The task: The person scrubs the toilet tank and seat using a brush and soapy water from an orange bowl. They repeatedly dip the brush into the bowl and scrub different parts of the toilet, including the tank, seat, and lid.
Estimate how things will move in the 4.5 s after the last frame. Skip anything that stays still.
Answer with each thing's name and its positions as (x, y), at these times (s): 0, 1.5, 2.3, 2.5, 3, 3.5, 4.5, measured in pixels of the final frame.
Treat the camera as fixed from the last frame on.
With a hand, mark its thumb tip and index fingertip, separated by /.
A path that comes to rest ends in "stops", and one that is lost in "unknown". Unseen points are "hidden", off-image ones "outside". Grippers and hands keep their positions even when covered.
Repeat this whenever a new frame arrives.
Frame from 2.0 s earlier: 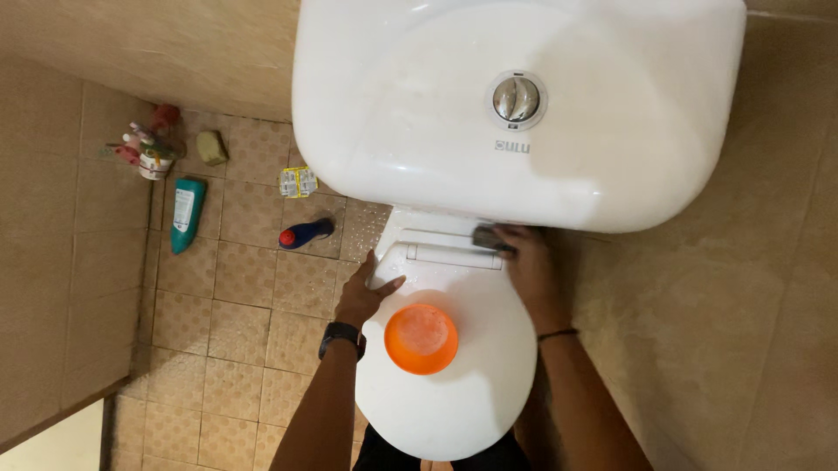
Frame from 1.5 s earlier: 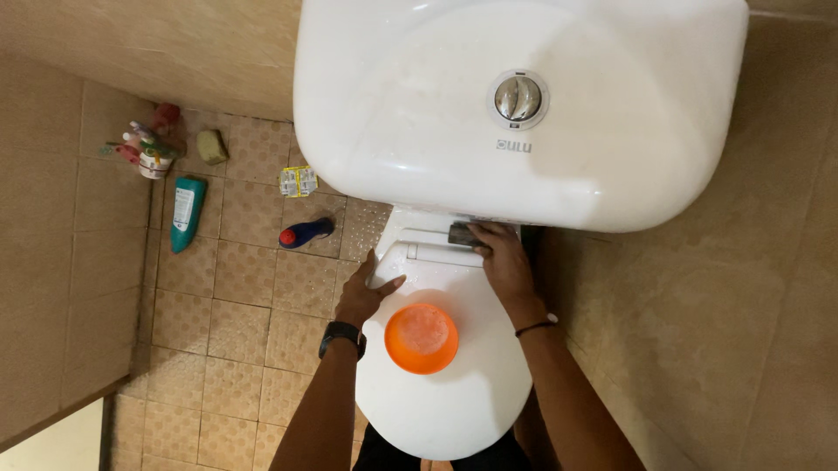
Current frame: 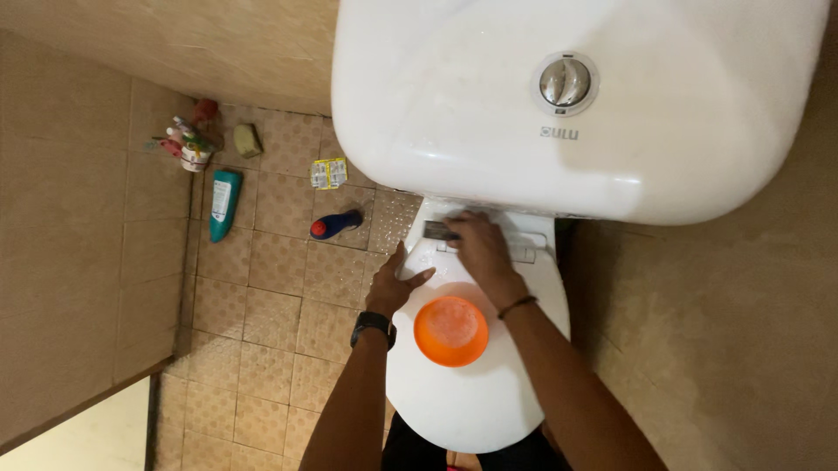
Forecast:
dark scrub brush: (443, 232) (476, 234) (500, 237) (447, 227) (492, 235) (436, 228) (429, 225)
right hand: (453, 243)/(446, 222) (487, 246)/(480, 223) (510, 248)/(502, 227) (460, 240)/(449, 216) (495, 248)/(495, 225) (438, 240)/(438, 219) (431, 237)/(431, 216)

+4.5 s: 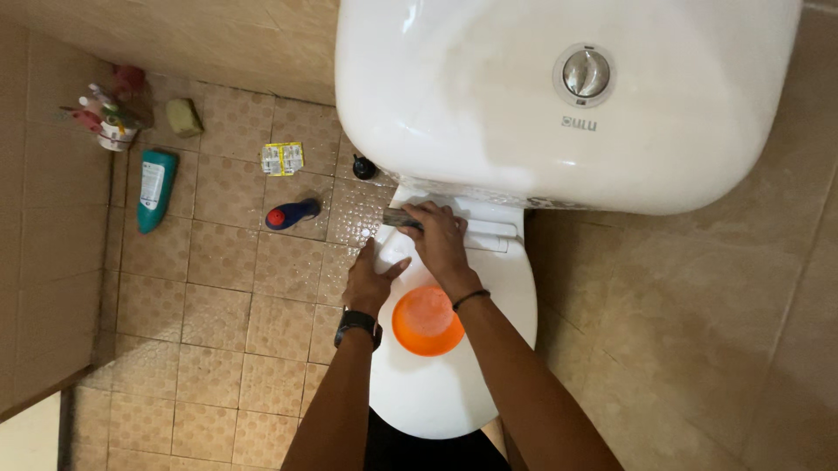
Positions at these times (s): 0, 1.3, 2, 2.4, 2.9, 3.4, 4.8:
dark scrub brush: (402, 218) (468, 229) (413, 222) (496, 234) (420, 224) (507, 236) (495, 227)
right hand: (404, 231)/(404, 210) (469, 239)/(471, 218) (417, 234)/(418, 214) (497, 246)/(500, 223) (423, 235)/(423, 213) (511, 245)/(514, 224) (496, 235)/(502, 215)

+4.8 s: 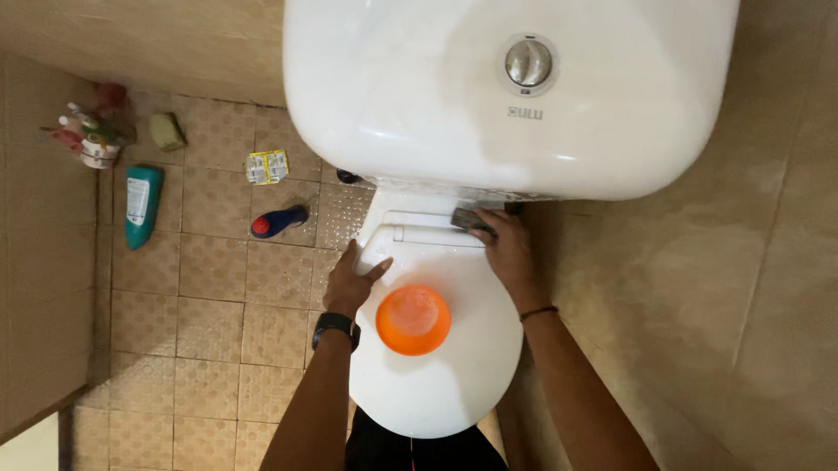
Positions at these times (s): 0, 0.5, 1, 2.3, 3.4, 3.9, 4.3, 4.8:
dark scrub brush: (471, 221) (513, 233) (505, 224) (462, 228) (453, 224) (407, 229) (442, 233) (438, 229)
right hand: (473, 229)/(478, 209) (511, 246)/(526, 228) (505, 235)/(514, 214) (470, 239)/(470, 220) (459, 234)/(462, 210) (419, 246)/(416, 222) (446, 246)/(451, 223) (445, 242)/(446, 218)

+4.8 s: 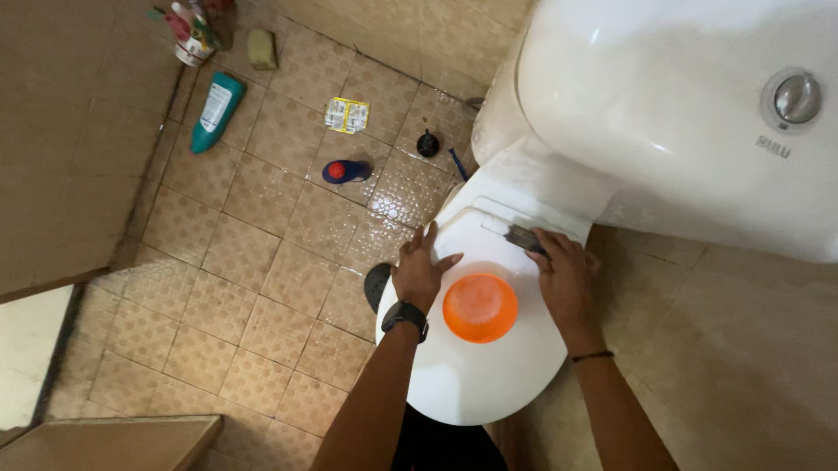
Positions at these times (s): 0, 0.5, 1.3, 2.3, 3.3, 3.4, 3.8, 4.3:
dark scrub brush: (526, 239) (497, 222) (496, 225) (472, 210) (463, 211) (470, 212) (536, 240) (449, 205)
right hand: (531, 254)/(537, 231) (500, 233)/(506, 212) (501, 234)/(505, 214) (481, 222)/(482, 199) (473, 224)/(472, 201) (476, 224)/(476, 201) (541, 252)/(547, 231) (465, 223)/(456, 195)

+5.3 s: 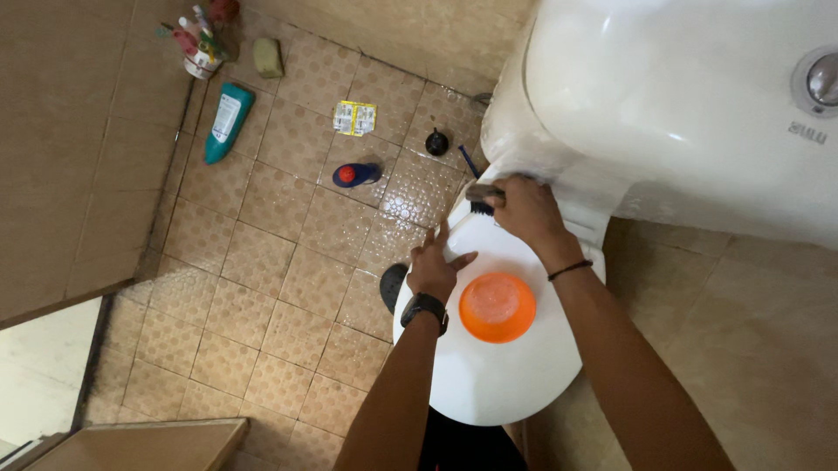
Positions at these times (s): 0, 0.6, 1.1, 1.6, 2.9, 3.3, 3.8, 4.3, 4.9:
dark scrub brush: (486, 198) (480, 196) (531, 226) (513, 230) (553, 248) (543, 237) (565, 245) (585, 256) (544, 234)
right hand: (489, 202)/(490, 195) (487, 201)/(492, 193) (533, 238)/(539, 216) (519, 243)/(522, 223) (559, 261)/(561, 240) (552, 250)/(552, 232) (567, 255)/(576, 235) (590, 265)/(598, 243) (547, 246)/(552, 222)

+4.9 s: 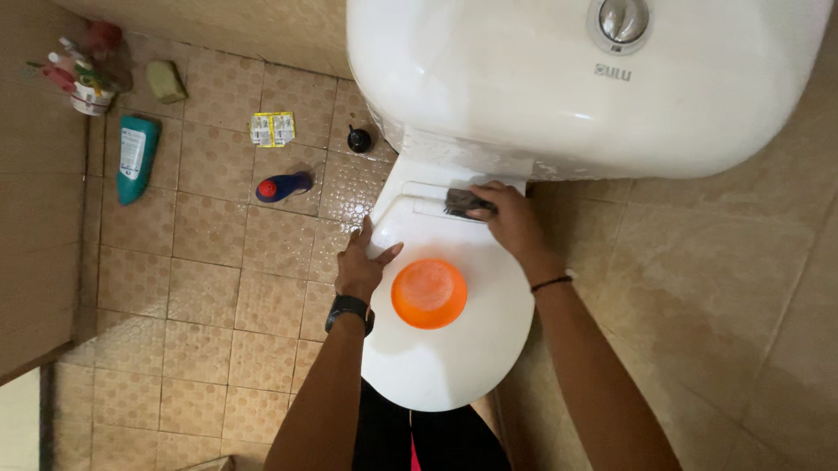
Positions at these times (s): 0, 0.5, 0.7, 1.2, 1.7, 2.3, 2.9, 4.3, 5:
dark scrub brush: (466, 203) (515, 219) (474, 210) (483, 215) (452, 211) (441, 290) (403, 288) (289, 218) (297, 196)
orange plastic bowl: (428, 293) (428, 293) (428, 293) (428, 293) (428, 293) (428, 293) (404, 294) (292, 219) (303, 203)
left hand: (402, 247)/(367, 215) (404, 248)/(369, 215) (405, 248)/(369, 215) (404, 251)/(368, 218) (403, 248)/(367, 214) (396, 236)/(362, 207) (389, 268)/(392, 259) (284, 196)/(292, 192) (288, 185)/(303, 186)
right hand: (471, 215)/(473, 190) (517, 231)/(523, 204) (476, 221)/(478, 194) (485, 227)/(489, 200) (453, 224)/(456, 200) (430, 301)/(453, 289) (393, 302)/(412, 297) (277, 228)/(293, 223) (290, 208)/(308, 197)

